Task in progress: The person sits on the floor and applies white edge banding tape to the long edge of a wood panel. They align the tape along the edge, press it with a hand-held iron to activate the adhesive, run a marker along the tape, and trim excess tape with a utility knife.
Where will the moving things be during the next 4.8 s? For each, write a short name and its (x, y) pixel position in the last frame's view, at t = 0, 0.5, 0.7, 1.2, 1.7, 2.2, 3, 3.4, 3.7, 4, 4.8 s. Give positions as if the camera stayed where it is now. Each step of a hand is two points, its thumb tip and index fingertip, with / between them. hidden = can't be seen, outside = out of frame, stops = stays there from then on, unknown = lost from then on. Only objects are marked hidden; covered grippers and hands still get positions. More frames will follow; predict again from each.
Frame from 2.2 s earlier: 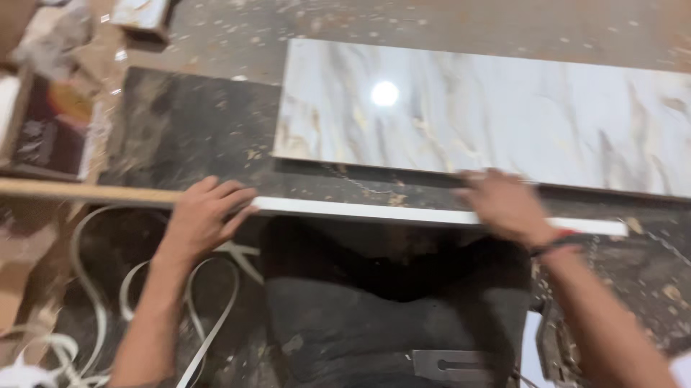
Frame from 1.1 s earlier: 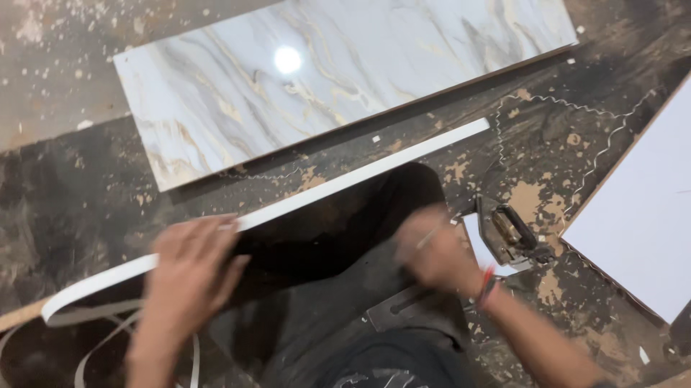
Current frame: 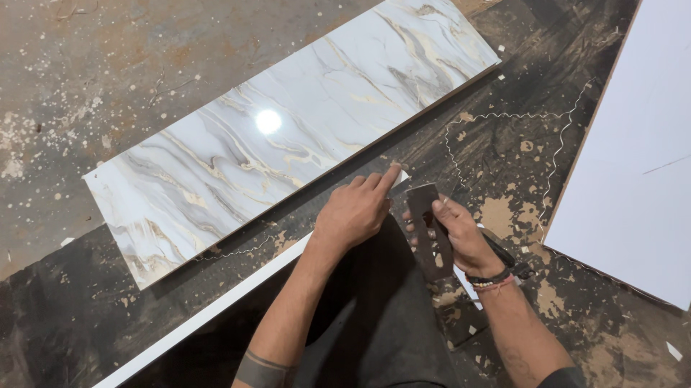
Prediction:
long laminated wood panel: (232, 295) (232, 298) (231, 300) (227, 304) (225, 308) (224, 310) (222, 310) (217, 314) (178, 345) (178, 345) (166, 358)
white edge banding tape: (259, 275) (258, 276) (257, 277) (258, 278) (258, 279) (257, 280) (256, 280) (247, 288) (225, 306) (225, 306) (257, 288)
flat slotted metal blade: (430, 232) (435, 228) (431, 228) (431, 219) (430, 215) (437, 222) (435, 205) (424, 240) (377, 278) (302, 329) (160, 341)
left hand: (388, 205)/(394, 165) (385, 205)/(393, 163) (384, 205)/(394, 163) (380, 204)/(393, 163) (377, 205)/(393, 163) (380, 205)/(393, 164) (383, 209)/(389, 159) (383, 198)/(381, 176) (340, 281)/(328, 250) (327, 350)/(287, 293) (174, 329)/(202, 310)
right hand: (435, 202)/(415, 201) (441, 197)/(409, 196) (426, 197)/(415, 183) (423, 197)/(410, 207) (418, 197)/(405, 202) (415, 190)/(410, 208) (406, 170)/(407, 196) (427, 213)/(407, 205) (379, 262)/(380, 248) (318, 336)/(304, 312) (422, 162)/(401, 162)

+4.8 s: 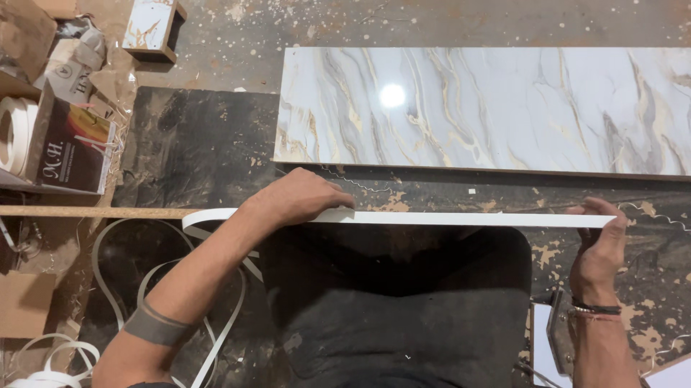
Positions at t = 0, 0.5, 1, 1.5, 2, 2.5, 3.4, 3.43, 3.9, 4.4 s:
long laminated wood panel: (275, 217) (276, 219) (277, 219) (273, 221) (279, 217) (305, 220) (289, 216) (291, 216) stops
white edge banding tape: (389, 218) (394, 220) (396, 221) (393, 220) (395, 222) (390, 220) (382, 217) (379, 217) (372, 221) (364, 227)
flat slotted metal blade: (318, 202) (323, 199) (333, 200) (342, 201) (362, 183) (522, 173) (404, 334) (401, 339) (391, 325) (389, 326)
left hand: (327, 201)/(352, 202) (330, 204)/(348, 203) (330, 205)/(338, 204) (350, 210)/(349, 206) (394, 210)/(394, 207) (559, 208)/(568, 215) (412, 355)/(410, 338) (409, 349)/(408, 331) (392, 319)/(396, 301) (384, 295)/(389, 280)
right hand: (627, 220)/(590, 206) (627, 223)/(589, 210) (623, 227)/(585, 213) (620, 225)/(583, 214) (616, 223)/(582, 212) (596, 222)/(570, 202) (518, 232)/(525, 210) (512, 230)/(513, 210) (508, 230)/(507, 214) (589, 233)/(604, 219)

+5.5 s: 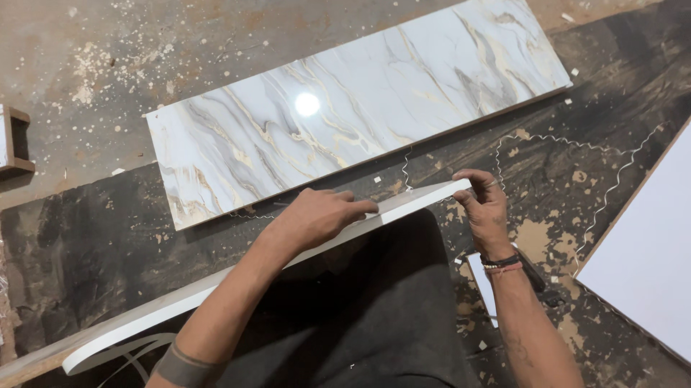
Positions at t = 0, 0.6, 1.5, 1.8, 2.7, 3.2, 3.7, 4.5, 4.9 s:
long laminated wood panel: (221, 282) (248, 271) (247, 269) (249, 270) (215, 289) (197, 298) (329, 220) (321, 224) (340, 216)
white edge banding tape: (297, 259) (315, 265) (304, 262) (306, 262) (279, 279) (281, 259) (322, 205) (300, 224) (340, 213)
flat slotted metal blade: (318, 208) (385, 181) (384, 181) (369, 227) (325, 361) (325, 353) stops
left hand: (355, 212)/(375, 207) (423, 193)/(432, 190) (430, 189)/(429, 184) (452, 184)/(457, 172) (353, 364)/(347, 354) (244, 311)/(231, 287) (174, 283)/(166, 268) (144, 278)/(136, 255) (369, 211)/(364, 199)
right hand: (453, 194)/(461, 175) (447, 202)/(454, 186) (444, 198)/(451, 181) (448, 196)/(454, 171) (343, 257)/(327, 245) (343, 236)/(321, 230) (483, 157)/(481, 134) (431, 176)/(429, 153) (531, 197)/(531, 193)

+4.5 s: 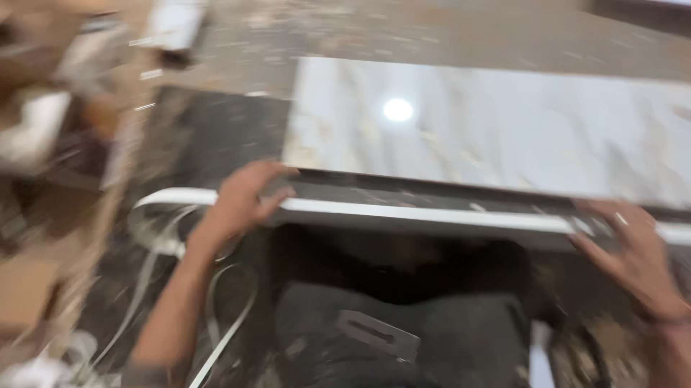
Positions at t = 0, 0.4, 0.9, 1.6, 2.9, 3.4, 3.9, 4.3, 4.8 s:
long laminated wood panel: (453, 224) (477, 226) (467, 226) (442, 221) (441, 227) (427, 227) (436, 226) (449, 229) (425, 231)
white edge banding tape: (432, 214) (479, 224) (469, 222) (444, 218) (431, 219) (428, 220) (425, 222) (432, 220) (427, 224)
old metal clothes iron: (583, 354) (583, 354) (582, 365) (658, 260) (549, 229) (628, 238) (426, 229) (508, 229) (673, 240)
left hand: (285, 193)/(288, 172) (507, 235)/(508, 222) (486, 231)/(480, 217) (495, 231)/(484, 218) (380, 224)/(374, 208) (380, 223)/(375, 208) (353, 223)/(348, 208) stops
right hand: (575, 233)/(585, 211) (659, 305)/(657, 300) (582, 322)/(589, 334) (687, 202)/(672, 216) (553, 183)/(557, 182) (650, 191)/(643, 195) (407, 193)/(429, 190) (507, 187)/(508, 188) outside

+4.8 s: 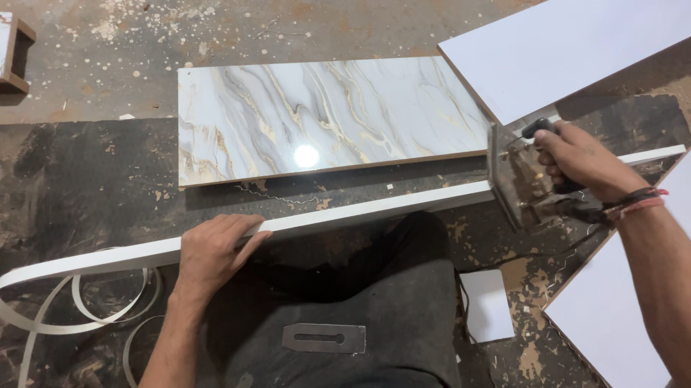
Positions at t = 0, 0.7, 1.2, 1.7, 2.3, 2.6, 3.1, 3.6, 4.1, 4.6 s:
long laminated wood panel: (340, 220) (354, 219) (331, 228) (335, 225) (339, 222) (339, 230) (352, 222) (348, 220) (363, 216) (349, 215)
white edge banding tape: (340, 212) (244, 230) (226, 233) (228, 231) (249, 227) (259, 214) (258, 225) (225, 231) (289, 221) (339, 213)
old metal clothes iron: (527, 176) (285, 230) (265, 235) (266, 234) (324, 218) (352, 212) (341, 213) (263, 230) (376, 213) (529, 211)
left hand: (265, 232)/(256, 220) (227, 241)/(218, 227) (217, 240)/(208, 228) (218, 240)/(207, 228) (217, 239)/(206, 228) (250, 226)/(238, 209) (217, 240)/(211, 230) (217, 239)/(209, 229) (213, 242)/(203, 229) (202, 247)/(196, 232)
right hand: (538, 134)/(540, 147) (257, 192)/(280, 190) (236, 195)/(263, 195) (238, 195)/(264, 191) (306, 176)/(328, 180) (341, 170)/(367, 183) (326, 174)/(350, 181) (232, 194)/(261, 184) (370, 182)/(383, 173) (545, 177)/(543, 182)

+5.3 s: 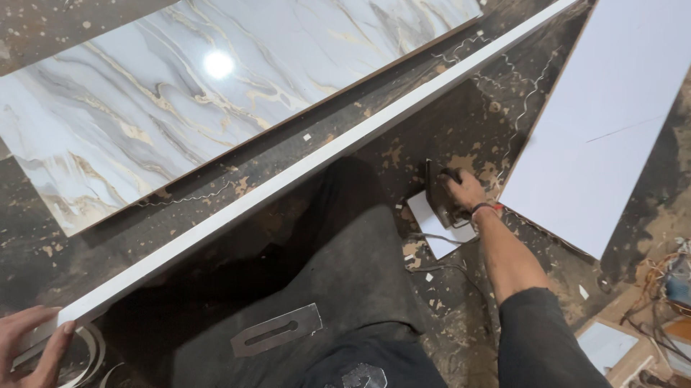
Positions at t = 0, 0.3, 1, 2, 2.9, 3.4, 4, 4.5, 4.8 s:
long laminated wood panel: (281, 183) (277, 189) (254, 203) (281, 184) (271, 188) (289, 183) (270, 193) (266, 196) (261, 197)
white edge banding tape: (281, 180) (271, 187) (214, 219) (227, 211) (253, 195) (249, 199) (235, 205) (238, 209) (213, 219)
left hand: (77, 316)/(55, 312) (72, 320)/(53, 314) (82, 310)/(58, 300) (317, 136)/(295, 116) (142, 235)/(118, 204) (328, 144)/(329, 94) (141, 283)/(92, 283) (142, 281)/(92, 287) (148, 280)/(99, 284)
right hand: (437, 172)/(447, 172) (465, 88)/(467, 98) (44, 291)/(58, 246) (370, 57)/(375, 74) (393, 49)/(401, 64) (391, 66)/(403, 76) (79, 269)/(94, 235) (396, 62)/(394, 45) (163, 263)/(119, 210)

